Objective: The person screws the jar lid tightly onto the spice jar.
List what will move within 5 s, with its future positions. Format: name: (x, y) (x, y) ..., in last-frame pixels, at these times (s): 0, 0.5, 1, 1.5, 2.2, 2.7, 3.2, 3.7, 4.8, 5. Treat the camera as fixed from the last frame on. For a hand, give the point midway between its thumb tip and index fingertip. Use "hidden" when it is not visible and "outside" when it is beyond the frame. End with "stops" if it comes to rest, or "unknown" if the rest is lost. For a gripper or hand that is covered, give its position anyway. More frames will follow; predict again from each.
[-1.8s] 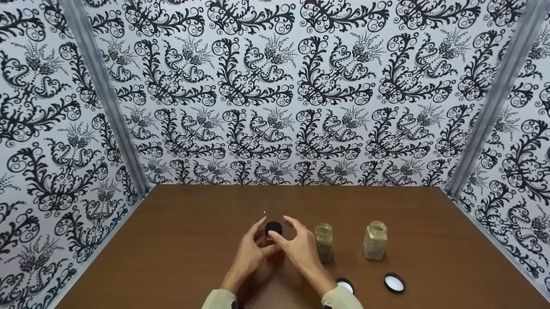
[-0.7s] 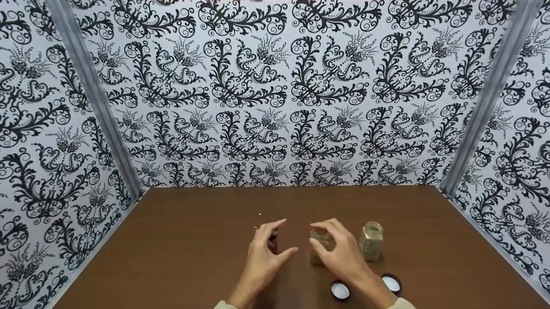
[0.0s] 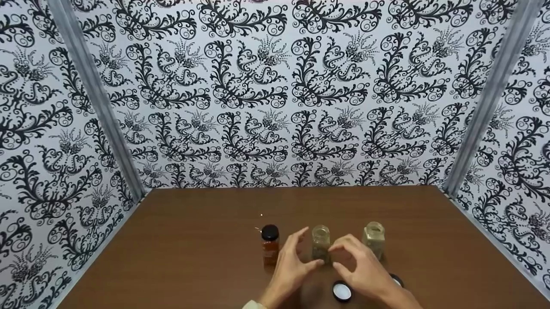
black jar lid with white liner: (342, 292) (342, 292) (340, 289) (338, 287) (329, 254) (321, 238) (320, 229) stops
left hand: (317, 247) (319, 244) (324, 241) (327, 244) stops
right hand: (333, 260) (330, 282) (333, 297) (333, 293) (323, 258) (320, 241) (322, 234) (324, 237) (319, 236) (318, 236)

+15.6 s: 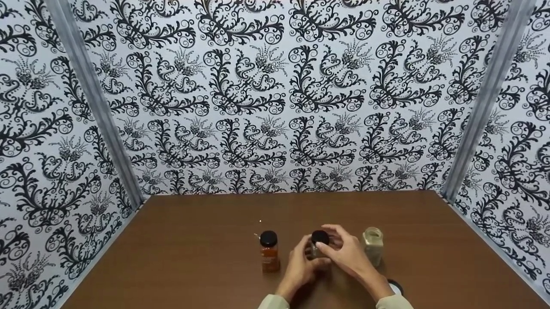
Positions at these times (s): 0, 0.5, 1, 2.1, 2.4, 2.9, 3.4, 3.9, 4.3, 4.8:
left hand: (327, 250) (327, 250) (327, 250) (327, 250) (327, 250) (327, 250) (326, 250) (327, 249) (326, 249) (324, 237)

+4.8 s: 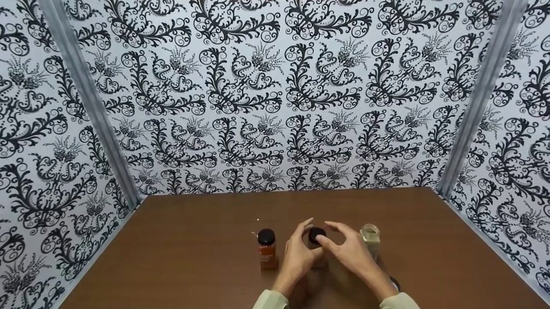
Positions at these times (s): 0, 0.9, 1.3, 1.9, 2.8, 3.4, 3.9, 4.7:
black jar lid with white liner: (395, 283) (395, 283) (395, 283) (389, 284) (381, 255) (378, 232) (373, 228) (370, 229)
left hand: (321, 235) (353, 232) (362, 239) (376, 241) stops
right hand: (323, 231) (371, 239) (381, 263) (382, 291) (374, 257) (376, 229) (374, 230) (372, 234)

